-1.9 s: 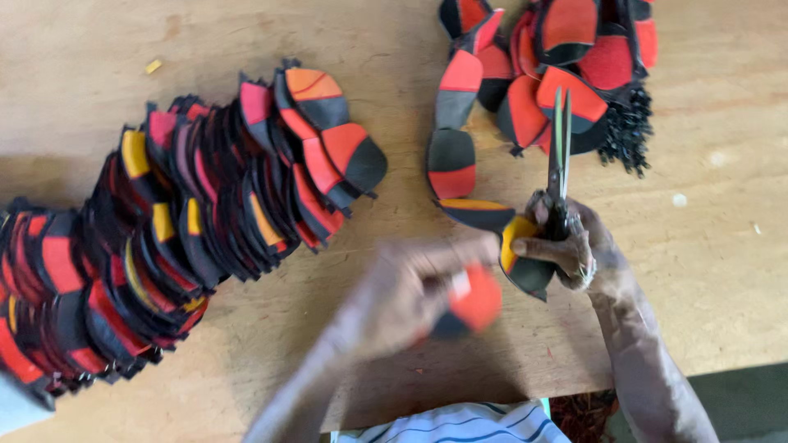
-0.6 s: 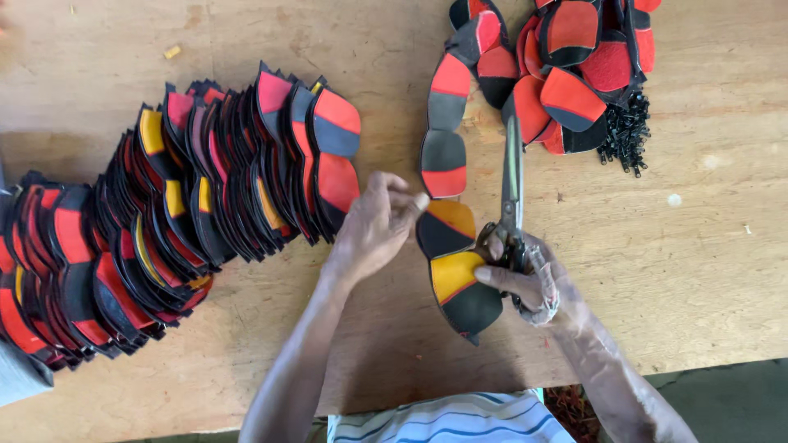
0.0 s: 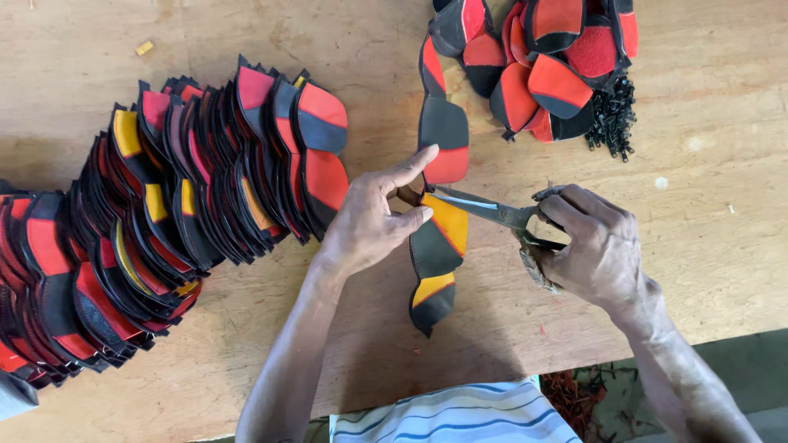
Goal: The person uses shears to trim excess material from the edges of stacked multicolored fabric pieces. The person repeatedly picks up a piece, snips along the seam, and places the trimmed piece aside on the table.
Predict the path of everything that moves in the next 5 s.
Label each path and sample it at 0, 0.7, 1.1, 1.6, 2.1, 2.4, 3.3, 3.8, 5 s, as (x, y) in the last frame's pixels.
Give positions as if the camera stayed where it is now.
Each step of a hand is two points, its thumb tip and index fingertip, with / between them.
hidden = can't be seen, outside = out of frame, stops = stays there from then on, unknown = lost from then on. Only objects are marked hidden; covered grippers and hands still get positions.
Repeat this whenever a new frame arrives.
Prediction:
metal shears with wrapped handle: (507, 215) (505, 214) (525, 205) (523, 188) (536, 178) (526, 191) (551, 223) (513, 211) (469, 198)
long strip of linked fabric pieces: (443, 144) (457, 150) (453, 141) (457, 139) (456, 136) (463, 139) (459, 139) (467, 146) (442, 186)
left hand: (425, 214)/(431, 145) (436, 222)/(443, 147) (434, 216)/(435, 131) (433, 215)/(437, 129) (432, 212)/(439, 125) (431, 214)/(439, 129) (428, 216)/(435, 125) (434, 221)/(445, 133) (347, 100)/(325, 56)
right hand: (531, 237)/(541, 206) (535, 229)/(549, 210) (543, 213)/(556, 198) (556, 200)/(578, 184) (562, 195)/(585, 176) (561, 213)/(575, 185) (550, 241)/(554, 219) (530, 228)/(525, 202) (453, 247)/(459, 226)

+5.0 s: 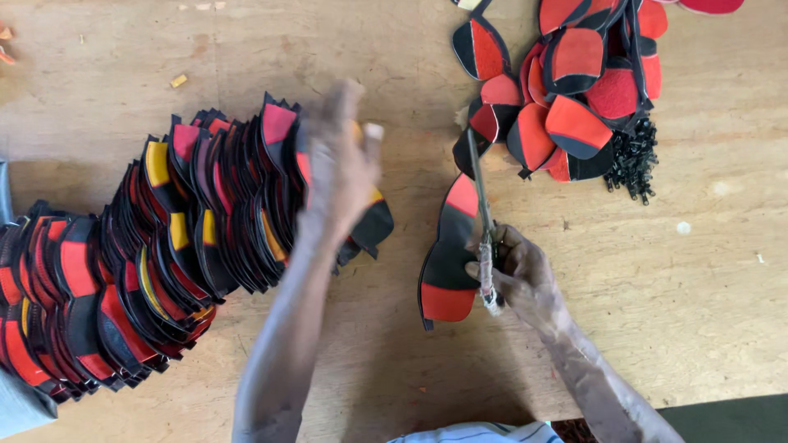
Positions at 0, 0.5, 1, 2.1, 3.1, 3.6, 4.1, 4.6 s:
metal shears with wrapped handle: (485, 221) (498, 230) (509, 227) (495, 267) (535, 219) stops
long strip of linked fabric pieces: (459, 209) (438, 160) (435, 133) (489, 180) (474, 150) (475, 157) stops
yellow and black fabric piece: (367, 209) (359, 175) stops
left hand: (372, 126)/(354, 87) (419, 160)/(400, 129) (426, 177)/(428, 133) (463, 214)/(447, 181) (446, 213)/(472, 149) (455, 220)/(470, 146) (457, 224)/(471, 144) (457, 228)/(475, 147)
right hand: (468, 269)/(475, 248) (470, 279)/(490, 257) (478, 288)/(494, 261) (474, 310)/(493, 288) (573, 244)/(582, 214) (572, 242)/(585, 208) (573, 238)/(585, 209) (574, 233)/(584, 207)

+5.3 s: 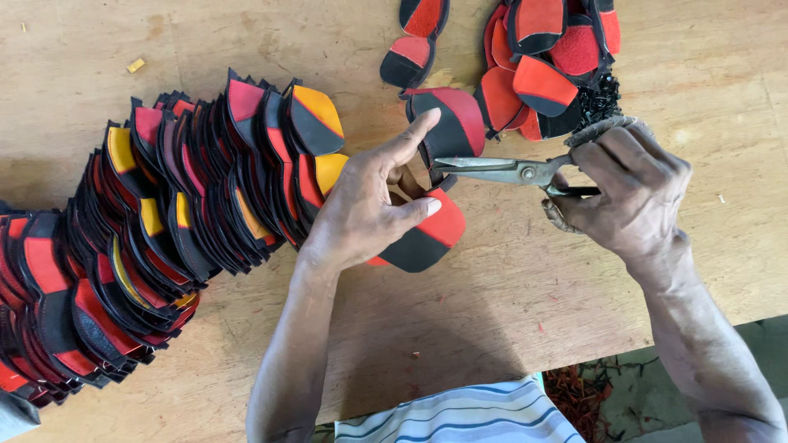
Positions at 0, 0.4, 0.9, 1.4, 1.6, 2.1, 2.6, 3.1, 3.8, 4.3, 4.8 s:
metal shears with wrapped handle: (528, 174) (533, 174) (525, 173) (513, 195) (509, 194) (515, 193) (527, 152) (492, 186) (528, 157) (528, 157) (523, 170)
long strip of linked fabric pieces: (448, 123) (445, 122) (447, 121) (457, 125) (452, 122) (453, 120) (450, 168) (434, 179) (449, 144) (451, 142) (444, 137)
coral and black fabric piece: hidden hidden hidden hidden hidden hidden (445, 314) (331, 157) (321, 136) stops
left hand: (435, 210)/(431, 110) (435, 208)/(423, 108) (435, 209)/(424, 108) (435, 219)/(437, 111) (431, 217)/(430, 109) (429, 215)/(426, 108) (443, 292)/(455, 217) (290, 69)/(253, 36) (438, 216)/(431, 168) (428, 219)/(443, 157) (426, 197)/(429, 139)
right hand: (564, 177)/(576, 154) (569, 182)/(585, 162) (558, 173)/(577, 166) (530, 217)/(542, 192) (522, 218)/(540, 193) (537, 213)/(547, 201) (487, 206)/(506, 188) (464, 227)/(474, 212) (481, 196)/(490, 175) (476, 207)/(485, 181) (489, 200)/(503, 191)

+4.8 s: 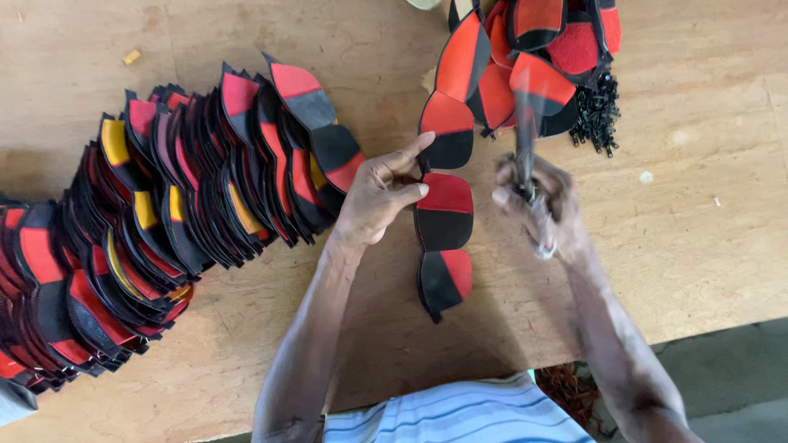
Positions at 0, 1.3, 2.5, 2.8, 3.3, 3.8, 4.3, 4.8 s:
metal shears with wrapped handle: (526, 166) (499, 198) (499, 192) (502, 189) (533, 162) (519, 167) (547, 186) (531, 179)
long strip of linked fabric pieces: (447, 132) (466, 120) (448, 110) (457, 115) (455, 107) (463, 109) (459, 109) (447, 98)
left hand: (428, 192)/(431, 134) (439, 206)/(444, 118) (418, 194)/(422, 106) (428, 202)/(431, 111) (421, 196)/(427, 102) (424, 198)/(436, 109) (424, 200)/(431, 103) (426, 197)/(428, 104)
right hand: (491, 196)/(505, 187) (526, 216)/(542, 193) (528, 210)/(544, 187) (531, 201)/(548, 187) (574, 178)/(590, 159) (561, 173)/(582, 162) (570, 203)/(572, 186) (548, 198)/(554, 175)

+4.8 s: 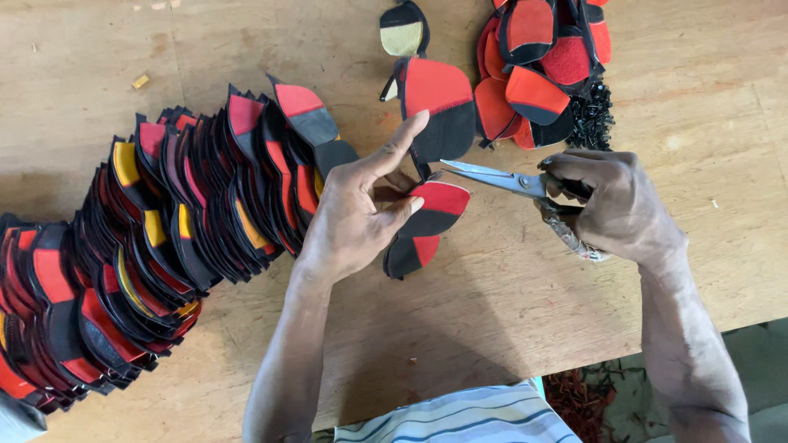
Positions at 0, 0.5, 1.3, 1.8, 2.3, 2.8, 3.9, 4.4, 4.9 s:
metal shears with wrapped handle: (526, 183) (511, 183) (510, 175) (544, 139) (444, 212) (465, 206) (513, 209) (520, 147) (509, 120)
long strip of linked fabric pieces: (438, 108) (447, 112) (444, 103) (452, 176) (413, 192) (424, 201) (447, 150) (473, 137) (452, 146)
crimson and black fabric piece: hidden hidden hidden (477, 320) (340, 155) (334, 135) stops
left hand: (422, 204)/(420, 115) (422, 203)/(423, 112) (424, 198)/(418, 100) (484, 294)/(494, 188) (332, 127)/(311, 62) (412, 175)/(391, 136) (431, 201)/(438, 122) (441, 215)/(449, 153) (416, 196)/(430, 192)
right hand: (543, 202)/(549, 179) (528, 201)/(531, 175) (539, 183)/(538, 172) (492, 208)/(514, 182) (454, 247)/(446, 224) (450, 239)/(458, 215) (517, 235)/(540, 203) (497, 168)/(492, 166) (459, 157)/(476, 149)

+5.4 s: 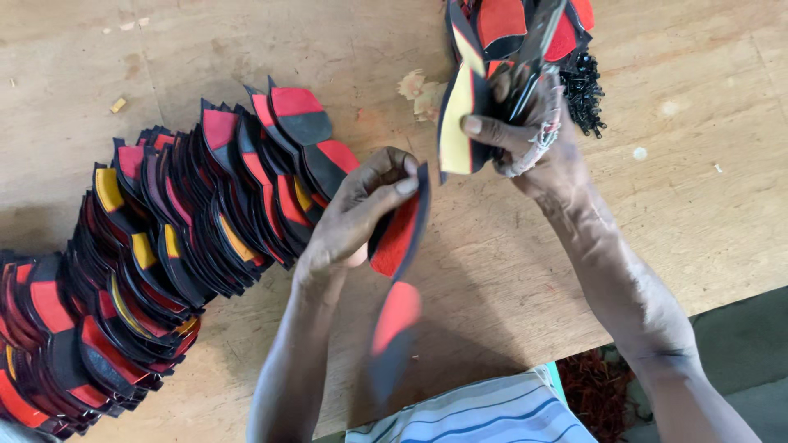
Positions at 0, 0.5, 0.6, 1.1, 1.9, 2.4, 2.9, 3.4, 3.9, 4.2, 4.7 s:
metal shears with wrapped handle: (529, 68) (550, 49) (556, 44) (553, 47) (505, 147) (505, 176) (512, 176) (515, 176) (514, 171) (514, 180) (522, 181)
long strip of linked fabric pieces: (465, 121) (471, 108) (471, 104) (475, 89) (416, 120) (412, 128) (422, 129) (424, 129) (425, 129) (426, 132) (436, 134)
left hand: (416, 191)/(417, 172) (434, 174)/(435, 127) (428, 165)/(440, 130) (442, 174)/(434, 155) (415, 192)/(407, 118) (410, 202)/(396, 122) (423, 208)/(406, 122) (423, 204)/(404, 122) (421, 205)/(409, 119) (422, 214)/(412, 124) (424, 214)/(423, 123)
right hand: (465, 123)/(503, 102) (473, 111)/(518, 80) (477, 110)/(523, 77) (475, 97)/(531, 68) (511, 173)/(527, 144) (548, 202)/(547, 160) (559, 195)/(559, 156) (564, 196)/(562, 156) (561, 192)/(562, 155) (560, 198)/(561, 161) (568, 199)/(566, 160)

